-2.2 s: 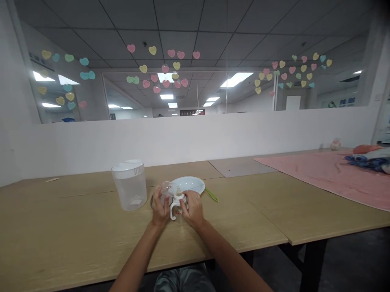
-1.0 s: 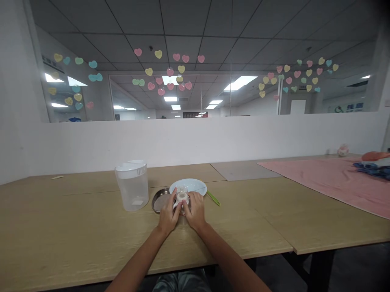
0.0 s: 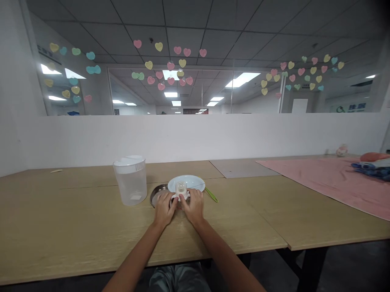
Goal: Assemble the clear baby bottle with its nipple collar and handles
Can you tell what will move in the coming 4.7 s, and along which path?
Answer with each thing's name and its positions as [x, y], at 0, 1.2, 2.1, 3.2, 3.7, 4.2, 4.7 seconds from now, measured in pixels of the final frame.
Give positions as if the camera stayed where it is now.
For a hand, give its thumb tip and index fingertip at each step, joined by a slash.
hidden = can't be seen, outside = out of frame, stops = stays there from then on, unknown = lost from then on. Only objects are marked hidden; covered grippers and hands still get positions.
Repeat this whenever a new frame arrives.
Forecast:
left hand: [177, 198]/[178, 195] [187, 209]/[183, 195] [187, 209]/[185, 205] [186, 209]/[179, 209] [186, 209]/[181, 209] [187, 210]/[185, 207] [187, 211]/[186, 206]
right hand: [181, 195]/[185, 192] [188, 192]/[188, 193] [190, 192]/[187, 191] [185, 196]/[185, 190] [184, 195]/[188, 185] [186, 195]/[194, 181] [187, 197]/[196, 183]

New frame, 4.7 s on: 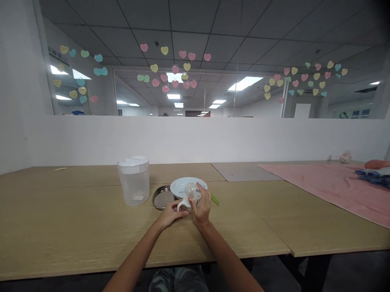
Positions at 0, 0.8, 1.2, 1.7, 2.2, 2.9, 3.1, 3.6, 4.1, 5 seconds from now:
clear dome bottle cap: [191, 191] [199, 184] [198, 190] hidden hidden hidden hidden hidden hidden hidden
left hand: [190, 213]/[189, 208] [189, 212]/[188, 204] [188, 211]/[185, 198] [188, 210]/[185, 199] [189, 210]/[184, 199] [189, 215]/[187, 203] [188, 214]/[186, 206] [189, 215]/[188, 208] stops
right hand: [191, 199]/[199, 185] [201, 190]/[203, 180] [199, 192]/[199, 183] [200, 195]/[196, 188] [198, 192]/[196, 188] [185, 197]/[190, 193] [186, 196]/[190, 193] [201, 190]/[200, 186] [197, 192]/[201, 187] [188, 196]/[195, 184]

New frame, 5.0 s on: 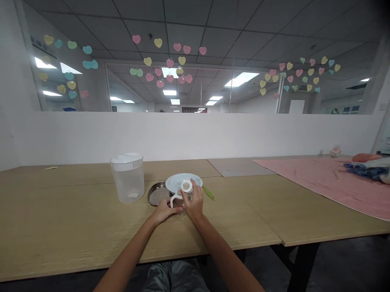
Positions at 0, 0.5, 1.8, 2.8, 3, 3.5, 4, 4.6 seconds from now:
white nipple collar: [187, 187] [200, 181] [196, 182] [194, 183] [193, 184] stops
left hand: [184, 210]/[182, 206] [183, 209]/[182, 204] [183, 209]/[182, 204] [184, 209]/[182, 203] [184, 209]/[182, 203] [182, 208]/[176, 192] [182, 208]/[172, 187] [183, 208]/[173, 187]
right hand: [182, 191]/[190, 179] [195, 185]/[206, 177] [193, 185]/[200, 177] [191, 185]/[194, 183] stops

